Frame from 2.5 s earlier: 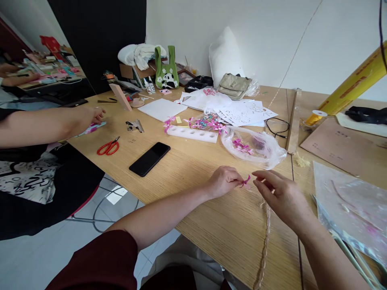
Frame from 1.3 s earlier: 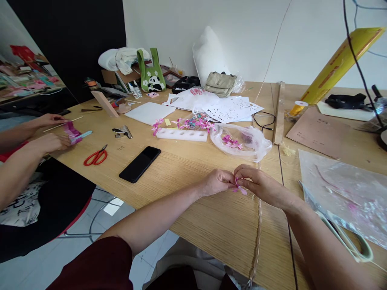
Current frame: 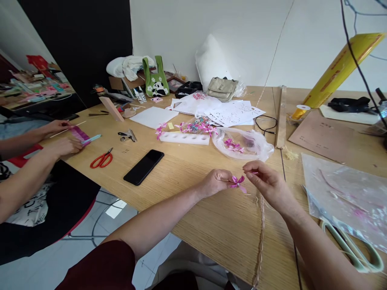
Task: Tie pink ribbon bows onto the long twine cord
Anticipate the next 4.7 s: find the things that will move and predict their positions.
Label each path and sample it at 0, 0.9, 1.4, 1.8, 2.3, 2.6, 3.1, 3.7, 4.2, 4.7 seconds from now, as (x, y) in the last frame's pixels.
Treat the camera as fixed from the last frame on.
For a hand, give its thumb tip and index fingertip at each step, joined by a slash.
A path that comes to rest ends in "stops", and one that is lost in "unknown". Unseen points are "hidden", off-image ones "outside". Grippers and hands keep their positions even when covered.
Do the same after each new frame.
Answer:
pink ribbon bow: (238, 183) (232, 171) (229, 168) (235, 171) (249, 185) (233, 159) (255, 187) (244, 168) (242, 168) (236, 164)
thin cream thread: (254, 198) (241, 178) (294, 226) (289, 225) (251, 172) (302, 225) (259, 172) (312, 226) (250, 175) (314, 225)
left hand: (242, 187)/(240, 189) (235, 175)/(234, 178) (230, 169)/(231, 170) (234, 171)/(232, 175) (247, 186)/(249, 187) (230, 161)/(233, 165) (255, 189)/(254, 190) (242, 171)/(242, 177) (240, 171)/(241, 174) (243, 168)/(239, 170)
right hand: (248, 172)/(246, 170) (242, 174)/(246, 182) (236, 184)/(237, 191) (232, 188)/(233, 194) (248, 166)/(251, 171) (242, 185)/(242, 192) (256, 163)/(258, 170) (241, 183)/(240, 188) (251, 174)/(252, 180) (251, 178)/(251, 183)

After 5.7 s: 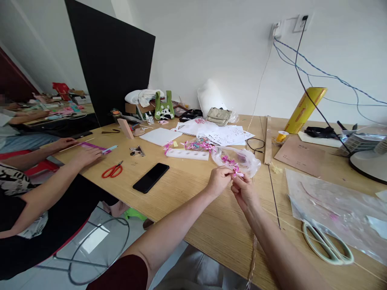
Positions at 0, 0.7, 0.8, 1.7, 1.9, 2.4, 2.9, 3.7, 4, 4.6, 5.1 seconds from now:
pink ribbon bow: (236, 172) (237, 173) (236, 172) (236, 170) (236, 172) (231, 171) (247, 188) (249, 192) (235, 168) (235, 172) (247, 198)
thin cream thread: (281, 220) (283, 227) (282, 226) (282, 230) (284, 221) (238, 176) (250, 176) (249, 182) (290, 219) (295, 220) (249, 187)
left hand: (233, 174)/(237, 176) (233, 174)/(238, 175) (233, 173)/(236, 176) (233, 174)/(236, 175) (233, 174)/(236, 175) (232, 174)/(234, 175) (243, 189)/(246, 192) (245, 193)/(248, 195) (232, 172)/(233, 175) (234, 175)/(236, 177) (245, 196)/(247, 201)
right hand: (233, 175)/(236, 173) (235, 177)/(238, 177) (234, 177)/(236, 178) (237, 184)/(238, 188) (236, 190)/(235, 197) (245, 180)/(245, 186) (249, 170)/(250, 176) (250, 177)/(250, 183) (244, 190)/(243, 197) (246, 186)/(246, 193) (250, 179)/(251, 185)

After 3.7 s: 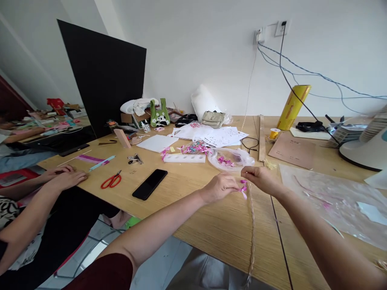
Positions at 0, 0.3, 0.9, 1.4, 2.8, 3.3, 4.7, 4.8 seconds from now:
pink ribbon bow: (243, 188) (229, 167) (230, 171) (243, 194) (239, 194) (232, 175) stops
thin cream thread: (243, 179) (283, 211) (287, 211) (244, 184) (240, 188) (283, 207) stops
left hand: (240, 189)/(243, 192) (227, 171)/(228, 174) (229, 174)/(231, 176) (240, 193)/(242, 198) (238, 194)/(238, 198) (231, 178)/(232, 181) (229, 177)/(230, 179) (228, 176)/(230, 177)
right hand: (244, 174)/(245, 180) (239, 187)/(239, 194) (241, 183)/(242, 190) (244, 176)/(245, 182) (242, 184)/(244, 190) (238, 190)/(239, 198) (239, 187)/(241, 192) (238, 186)/(239, 190)

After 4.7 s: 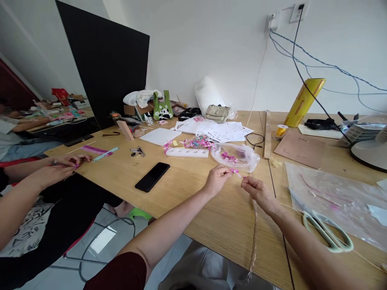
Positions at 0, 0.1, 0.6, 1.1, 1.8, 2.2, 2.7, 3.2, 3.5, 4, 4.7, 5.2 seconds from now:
pink ribbon bow: (235, 172) (235, 171) (237, 167) (240, 167) (245, 183) (238, 172) (238, 173) (233, 167) (231, 166) (239, 171) (248, 167) (250, 165)
thin cream thread: (287, 207) (287, 207) (293, 210) (271, 196) (293, 204) (283, 198) (281, 199) (281, 196) (282, 199) (288, 203) (297, 207) (297, 206)
left hand: (232, 173)/(234, 176) (232, 172)/(234, 174) (238, 171)/(238, 169) (239, 172)/(240, 171) (245, 185)/(247, 188) (237, 176)/(240, 177) (240, 177)/(241, 179) (233, 171)/(234, 171) (231, 170)/(231, 169) (238, 174)/(239, 174) (247, 172)/(248, 172) (252, 171)/(251, 171)
right hand: (242, 184)/(244, 189) (241, 183)/(243, 187) (247, 179)/(247, 183) (261, 165)/(257, 164) (245, 175)/(246, 182) (242, 180)/(240, 175) (241, 179)/(236, 177) (248, 176)/(245, 171) (243, 175)/(242, 172) (239, 177)/(239, 180) (247, 176)/(246, 180) (250, 174)/(251, 181)

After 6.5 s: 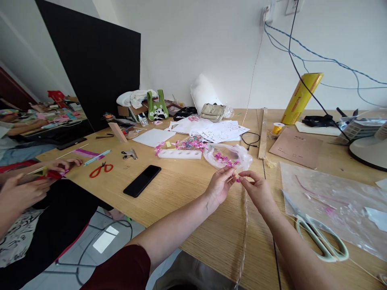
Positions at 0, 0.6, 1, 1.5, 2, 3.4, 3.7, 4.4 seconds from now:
thin cream thread: (287, 215) (247, 173) (281, 213) (285, 218) (245, 172) (263, 197) (264, 200) (285, 216)
right hand: (239, 176)/(239, 177) (249, 174)/(249, 172) (236, 178)/(233, 175) (236, 176)/(234, 182) (248, 173)/(248, 173) unknown

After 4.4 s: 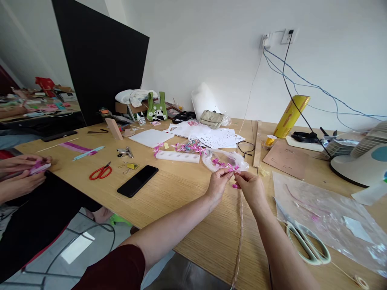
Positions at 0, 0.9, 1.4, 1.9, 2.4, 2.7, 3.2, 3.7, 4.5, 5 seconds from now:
pink ribbon bow: (233, 170) (238, 175) (237, 176) (234, 174) (236, 177) (236, 177) (231, 174) (234, 174) (241, 174) (236, 173)
thin cream thread: (279, 220) (283, 223) (283, 223) (284, 223) (284, 224) stops
left hand: (235, 172)/(236, 172) (241, 178)/(241, 177) (240, 180)/(241, 179) (240, 178)/(238, 177) (240, 180)/(238, 179) (239, 181)/(238, 179) (239, 179)/(235, 177) (241, 179)/(234, 178) (239, 177)/(243, 176) (242, 176)/(241, 178)
right hand: (234, 174)/(232, 175) (240, 178)/(239, 177) (238, 181)/(237, 179) stops

